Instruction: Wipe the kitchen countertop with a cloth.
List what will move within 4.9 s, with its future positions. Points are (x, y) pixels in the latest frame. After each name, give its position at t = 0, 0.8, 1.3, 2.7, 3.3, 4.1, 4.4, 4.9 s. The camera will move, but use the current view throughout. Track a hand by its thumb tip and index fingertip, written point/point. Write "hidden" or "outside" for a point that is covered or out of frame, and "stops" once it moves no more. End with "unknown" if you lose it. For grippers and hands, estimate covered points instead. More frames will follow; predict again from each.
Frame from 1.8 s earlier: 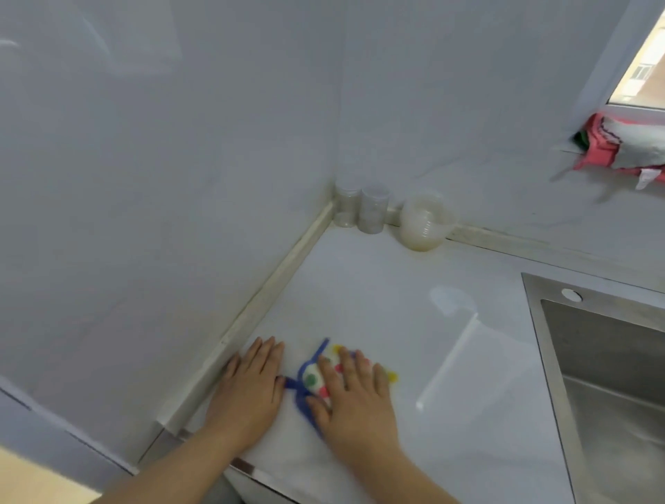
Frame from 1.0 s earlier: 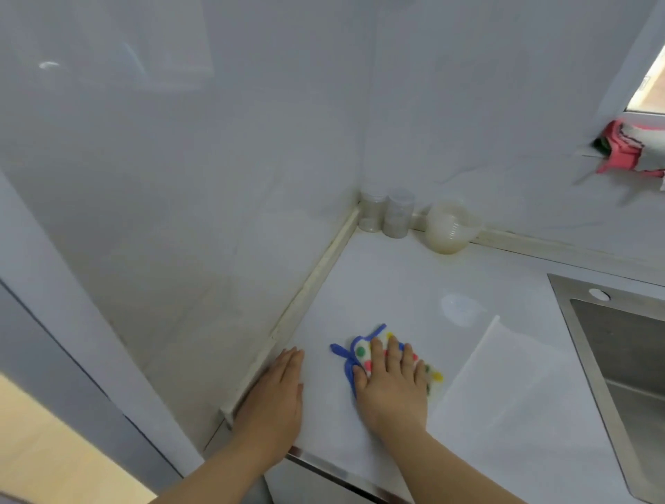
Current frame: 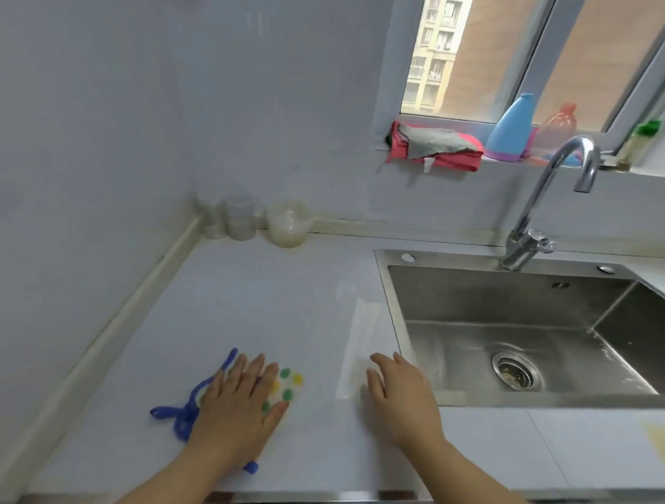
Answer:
polka-dot cloth with blue trim: (237, 403) (476, 460) (586, 472) outside outside outside outside outside
left hand: (295, 395)/(277, 347) (552, 503)/(496, 411) outside/(599, 424) outside outside outside outside outside
right hand: (375, 359)/(369, 359) (647, 485)/(620, 463) outside outside outside outside outside outside

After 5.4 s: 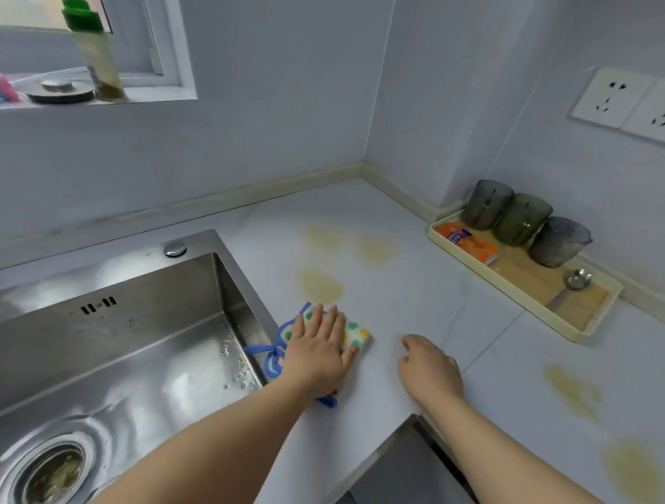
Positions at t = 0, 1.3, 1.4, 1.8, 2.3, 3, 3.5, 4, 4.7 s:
polka-dot cloth with blue trim: (316, 345) (302, 319) (305, 319) (306, 316) (317, 296) (344, 292) (337, 274) (319, 257) (314, 240)
left hand: (356, 340)/(341, 305) (346, 300)/(302, 280) (349, 298)/(310, 283) (355, 294)/(324, 290) (364, 294)/(344, 275) (385, 287)/(375, 275) (375, 264)/(366, 260) (355, 246)/(342, 237) (347, 231)/(339, 220)
right hand: (410, 348)/(403, 326) (385, 304)/(385, 283) (383, 302)/(388, 289) (394, 296)/(401, 303) (395, 284)/(397, 261) (416, 275)/(404, 269) (422, 274)/(403, 274) (428, 273)/(411, 275) (432, 252)/(425, 246)

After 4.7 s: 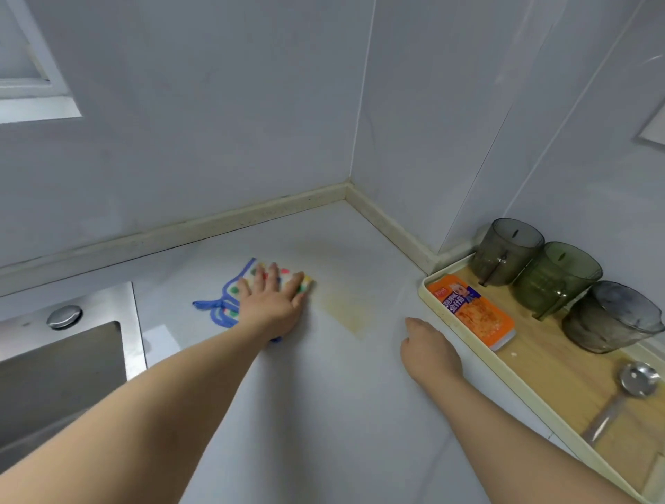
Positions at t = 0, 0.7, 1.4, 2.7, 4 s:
polka-dot cloth with blue trim: (262, 299) (337, 326) (296, 289) (422, 342) (421, 454)
left hand: (306, 289)/(301, 270) (375, 340)/(381, 314) (326, 279)/(321, 259) (340, 311)/(340, 287) (244, 470)/(263, 385)
right hand: (417, 332)/(411, 316) (424, 333)/(406, 313) (433, 337)/(417, 313) (375, 318)/(391, 295) (359, 430)/(379, 391)

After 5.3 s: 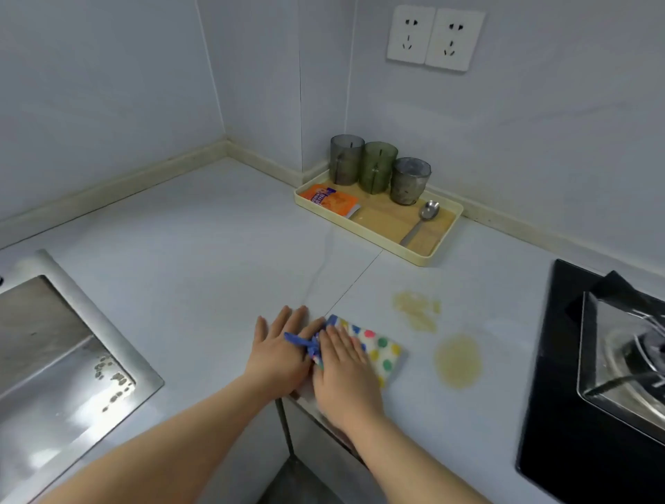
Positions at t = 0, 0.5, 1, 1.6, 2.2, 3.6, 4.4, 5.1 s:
polka-dot cloth with blue trim: (353, 354) (398, 364) (471, 376) (436, 382) (486, 341) (400, 300) (406, 305) (407, 311)
left hand: (317, 339)/(323, 311) (327, 345)/(326, 312) (349, 365)/(350, 331) (375, 370)/(356, 325) (380, 385)/(362, 300) (380, 383)/(351, 298) (379, 382)/(351, 296) (320, 332)/(299, 280)
right hand: (317, 357)/(323, 340) (365, 392)/(374, 382) (429, 370)/(445, 337) (399, 384)/(402, 342) (452, 334)/(466, 310) (376, 301)/(375, 277) (380, 309)/(375, 291) (379, 303)/(387, 281)

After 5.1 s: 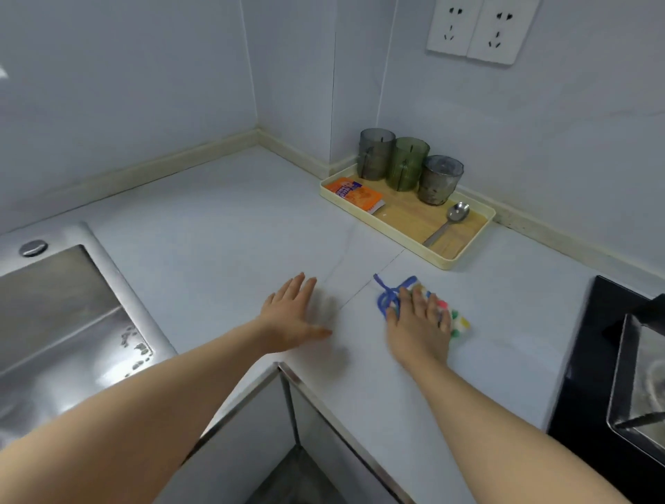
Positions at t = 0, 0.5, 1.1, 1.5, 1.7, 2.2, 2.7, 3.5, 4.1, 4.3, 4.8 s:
polka-dot cloth with blue trim: (422, 314) (394, 339) (372, 404) (454, 492) outside outside outside hidden hidden outside outside
left hand: (329, 325)/(314, 271) (267, 321)/(284, 290) (332, 360)/(347, 329) (396, 434)/(416, 394) (457, 486)/(468, 434) outside outside outside outside outside outside
right hand: (393, 302)/(404, 280) (363, 321)/(384, 302) (332, 400)/(365, 356) (417, 493)/(442, 421) outside/(522, 495) outside unknown

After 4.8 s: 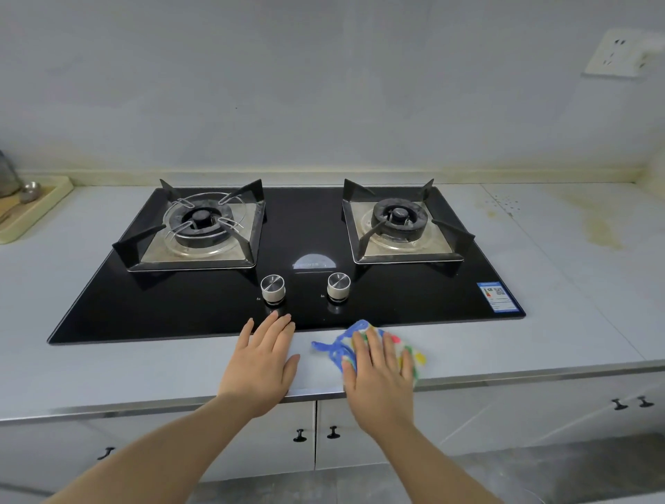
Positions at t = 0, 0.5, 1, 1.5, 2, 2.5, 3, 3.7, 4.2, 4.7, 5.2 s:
polka-dot cloth with blue trim: (375, 354) (424, 352) (474, 351) (556, 340) (624, 332) outside outside outside outside outside outside
left hand: (291, 355)/(282, 340) (302, 344)/(280, 342) (384, 340)/(367, 333) (484, 309)/(488, 284) (535, 291)/(545, 271) (588, 274)/(592, 253) (641, 289)/(641, 267) (662, 309)/(660, 276) outside outside (658, 264)/(612, 228)

